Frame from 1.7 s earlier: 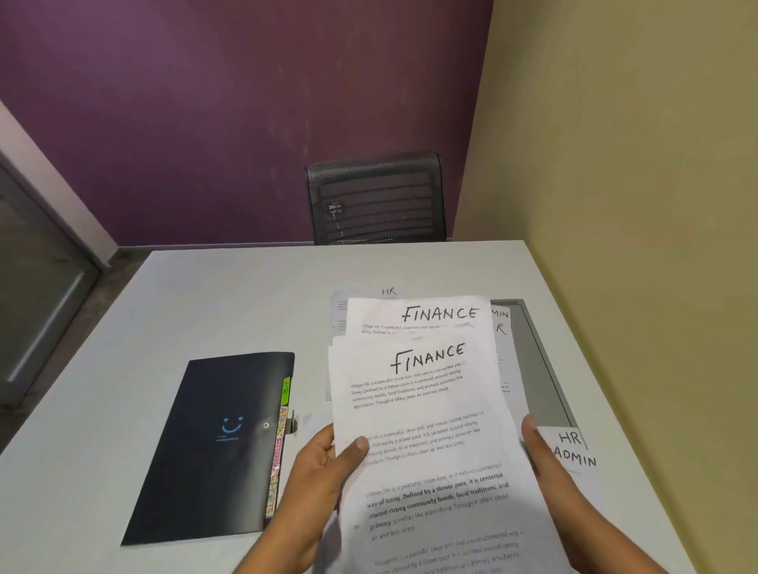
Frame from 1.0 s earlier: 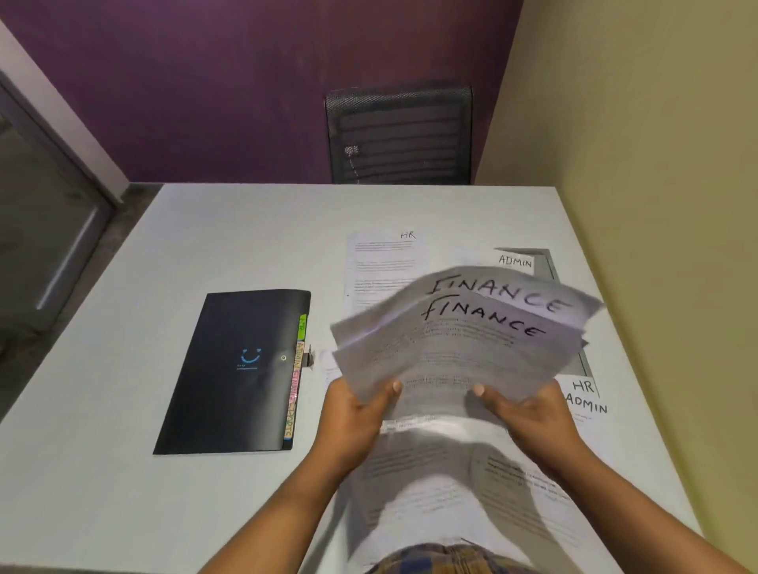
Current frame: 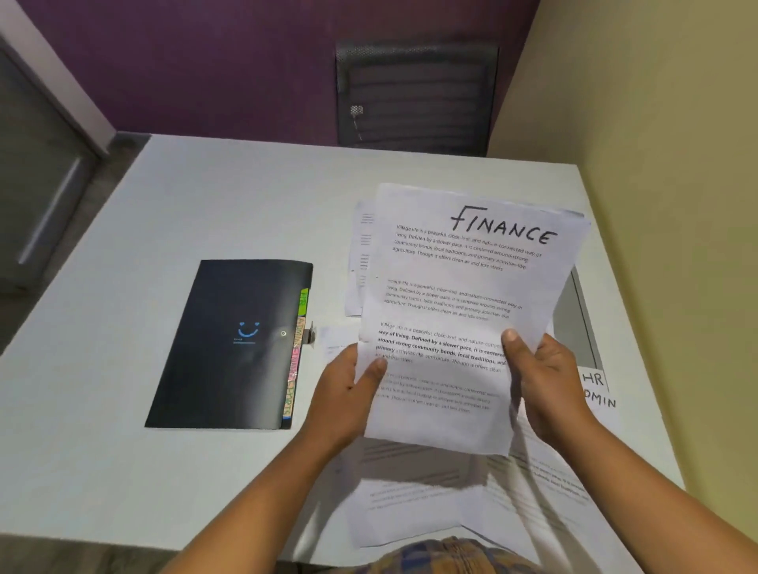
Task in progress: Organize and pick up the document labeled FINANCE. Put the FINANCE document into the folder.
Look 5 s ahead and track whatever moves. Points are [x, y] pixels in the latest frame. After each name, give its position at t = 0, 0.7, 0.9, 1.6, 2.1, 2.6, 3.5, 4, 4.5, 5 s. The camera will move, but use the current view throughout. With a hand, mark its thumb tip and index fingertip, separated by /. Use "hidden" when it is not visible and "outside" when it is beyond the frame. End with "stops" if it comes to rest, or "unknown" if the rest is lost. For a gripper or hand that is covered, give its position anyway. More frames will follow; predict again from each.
sheets labeled FINANCE: [456, 322] [412, 367] [412, 375] [405, 387] [391, 346] [366, 316] [273, 307] [262, 310] [261, 331] hidden
black expanding folder with smiley: [237, 341] [237, 341] [237, 341] [221, 336] [207, 311] [214, 305] [209, 319] [212, 320] [220, 326] [243, 338]
left hand: [382, 355]/[389, 348] [306, 402]/[297, 403] [284, 404]/[242, 374] [264, 401]/[259, 345] [238, 361]/[206, 310] [218, 352]/[214, 302] [217, 345]/[208, 307] [222, 348]/[214, 313] [247, 358]/[230, 314] [293, 398]/[293, 355]
right hand: [506, 331]/[496, 322] [449, 386]/[447, 380] [444, 396]/[443, 395] [432, 406]/[433, 401] [421, 361]/[417, 359] [404, 326]/[397, 317] [309, 298]/[308, 329] [256, 317]/[284, 308] [341, 366]/[344, 358] [461, 451]/[455, 443]

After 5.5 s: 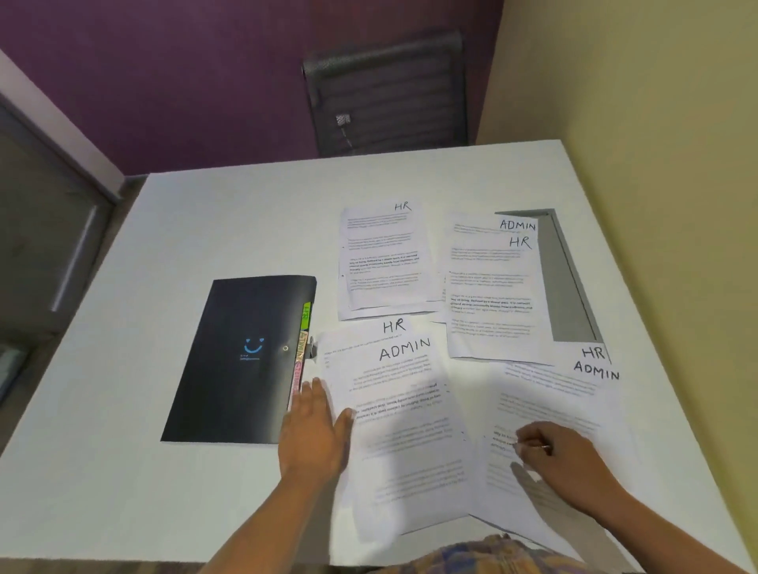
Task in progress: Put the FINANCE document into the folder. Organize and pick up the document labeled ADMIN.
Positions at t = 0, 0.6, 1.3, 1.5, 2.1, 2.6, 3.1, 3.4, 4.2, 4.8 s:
sheet labeled ADMIN: [405, 428] [399, 419] [406, 425] [402, 420] [381, 378] [433, 366] [482, 348] [458, 385] [451, 393] [422, 359]
sheet labeled ADMIN: [554, 438] [556, 448] [575, 429] [610, 436] [508, 374] [458, 401] [479, 377] [469, 387] [465, 391] [431, 349]
left hand: [347, 405]/[314, 378] [395, 443]/[344, 435] [361, 432]/[366, 429] [345, 425]/[353, 423] [357, 376]/[365, 366] [369, 363]/[393, 369] [401, 378]/[410, 363] [407, 396]/[415, 383] [412, 388]/[413, 378] [367, 353]/[377, 345]
right hand: [517, 451]/[514, 442] [596, 464]/[636, 454] [633, 447]/[635, 456] [679, 443]/[668, 442] [579, 383]/[572, 382] [505, 396]/[500, 383] [514, 388]/[521, 374] [509, 404]/[512, 388] [518, 396]/[507, 389] [493, 343]/[484, 347]

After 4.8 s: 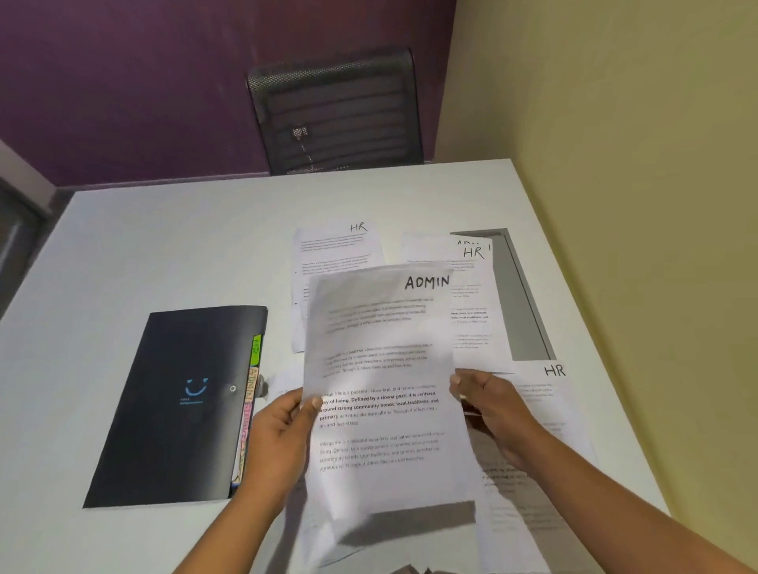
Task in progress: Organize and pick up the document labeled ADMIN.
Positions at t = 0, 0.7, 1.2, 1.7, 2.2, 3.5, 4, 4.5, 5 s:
sheet labeled ADMIN: [379, 396] [355, 326] [362, 326] [361, 332] [368, 338] [403, 369] [413, 380] [405, 361] [426, 335]
sheet labeled ADMIN: [385, 393] [359, 324] [365, 322] [365, 328] [374, 332] [403, 369] [413, 380] [405, 361] [426, 335]
sheet labeled ADMIN: [467, 241] [467, 241] [458, 286] [490, 284] [526, 271] [428, 388] [415, 383] [406, 359] [423, 328]
sheet labeled HR: [464, 302] [444, 298] [441, 291] [453, 302] [471, 306] hidden [482, 303] stops
left hand: [316, 401]/[328, 390] [308, 338]/[315, 331] [314, 339]/[318, 331] [315, 342]/[318, 332] [317, 352]/[321, 342] [347, 372]/[364, 358] [365, 389]/[372, 369] [366, 369]/[364, 355] [322, 312]/[314, 337]
right hand: [450, 379]/[441, 384] [463, 327]/[497, 330] [481, 330]/[482, 322] [497, 308]/[507, 316] [571, 286]/[558, 292] [481, 418]/[471, 398] [447, 388]/[453, 368] [447, 378]/[447, 364] [468, 342]/[462, 343]

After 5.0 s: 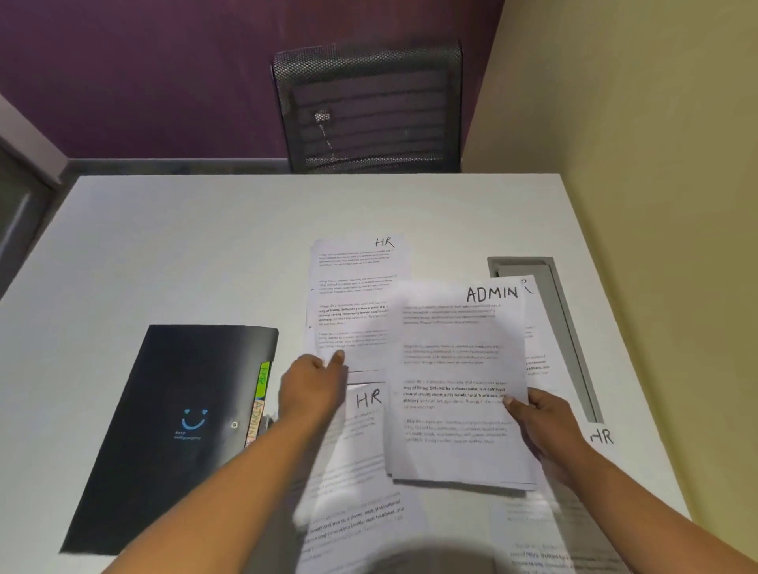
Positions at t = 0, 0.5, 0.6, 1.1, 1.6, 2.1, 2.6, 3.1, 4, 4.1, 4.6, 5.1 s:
sheet labeled ADMIN: [457, 381] [465, 370] [465, 369] [462, 370] [462, 371] [458, 380] [443, 438] [432, 534] [448, 532] [446, 527] [417, 515] [361, 530]
sheet labeled ADMIN: hidden hidden hidden [331, 327] [288, 320] [203, 303] [425, 509] outside [448, 536] [446, 531] [417, 515] [361, 530]
sheet labeled HR: [358, 302] [360, 303] [358, 302] [362, 316] [334, 316] [323, 324] stops
left hand: [340, 349]/[329, 375] [345, 346]/[295, 342] [349, 349]/[305, 348] [345, 347]/[324, 351] [270, 333]/[272, 354] [131, 349]/[141, 346] [330, 544]/[343, 550] [349, 565]/[358, 526] [381, 524]/[386, 514] [380, 515]/[385, 508] [346, 544]/[348, 500] [272, 571]/[283, 565]
right hand: [507, 400]/[500, 399] [500, 390]/[517, 407] [501, 390]/[517, 406] [501, 390]/[505, 402] [500, 390]/[500, 396] [506, 398]/[501, 394] [479, 472]/[477, 459] [503, 524]/[482, 499] [485, 536]/[485, 523] [489, 529]/[486, 530] [519, 482]/[500, 491] [423, 531]/[417, 523]

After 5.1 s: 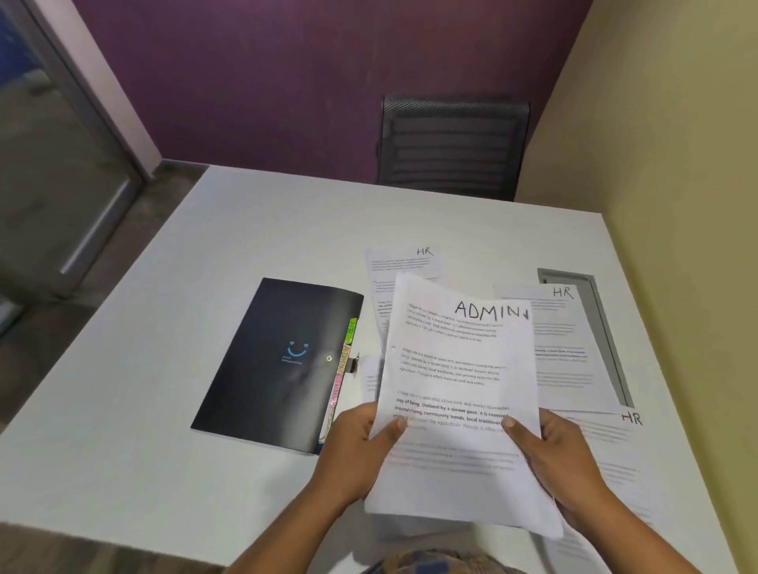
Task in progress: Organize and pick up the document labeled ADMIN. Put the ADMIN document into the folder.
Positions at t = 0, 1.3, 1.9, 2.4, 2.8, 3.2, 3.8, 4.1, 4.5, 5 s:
black expanding folder with smiley: [284, 361] [274, 355] [276, 350] [269, 357] [273, 355] [282, 362] [295, 352] [292, 350] [308, 349] [282, 372]
sheet labeled ADMIN: [462, 405] [455, 428] [452, 402] [452, 409] [447, 401] [408, 359] [363, 347] [348, 348] [338, 350] hidden
sheet labeled ADMIN: [462, 405] [453, 428] [450, 402] [450, 409] [444, 401] [408, 359] [363, 347] [348, 348] [338, 350] hidden
left hand: [403, 414]/[409, 413] [297, 420]/[326, 367] [289, 387]/[289, 376] [310, 397]/[287, 373] [302, 402]/[292, 357] [297, 397]/[299, 345] [314, 377]/[306, 338] [320, 378]/[300, 334] [334, 379]/[310, 334] [341, 408]/[338, 354]
right hand: [504, 418]/[498, 415] [495, 447]/[492, 450] [494, 415]/[488, 420] [495, 423]/[488, 425] [491, 414]/[485, 414] [453, 366]/[446, 372] [402, 346]/[396, 362] [375, 347]/[376, 361] [370, 361]/[364, 359] [476, 451]/[473, 448]

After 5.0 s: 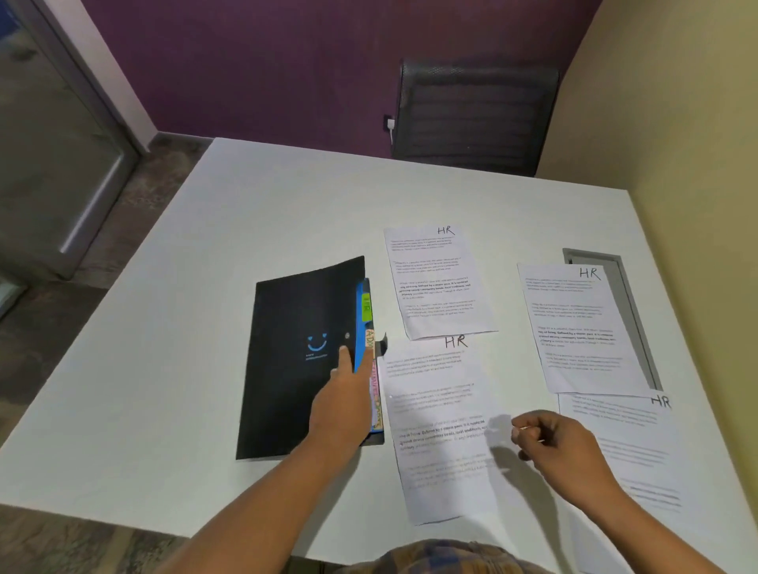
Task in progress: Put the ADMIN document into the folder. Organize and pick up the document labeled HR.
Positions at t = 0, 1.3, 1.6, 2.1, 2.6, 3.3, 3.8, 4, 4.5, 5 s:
sheet labeled HR: [438, 424] [469, 428] [504, 426] [518, 403] [501, 382] [539, 370] [547, 364] [555, 366] [513, 317] [461, 305]
sheet labeled HR: [628, 479] [644, 484] [662, 479] [726, 538] [599, 384] [554, 386] [565, 372] [565, 369] [523, 316] [470, 302]
left hand: [371, 394]/[367, 339] [454, 452]/[409, 449] [448, 438]/[453, 448] [454, 423]/[470, 414] [471, 405]/[487, 396] [491, 424]/[491, 400] [494, 399]/[494, 393] [503, 406]/[502, 393] [457, 348]/[468, 352] [426, 329]/[412, 352]
right hand: [515, 438]/[513, 436] [691, 508]/[717, 509] [706, 507]/[710, 521] outside [669, 419]/[661, 415] [591, 407]/[581, 394] [599, 389]/[591, 385] [599, 378]/[588, 383] [611, 352]/[622, 359] [608, 355]/[625, 357]

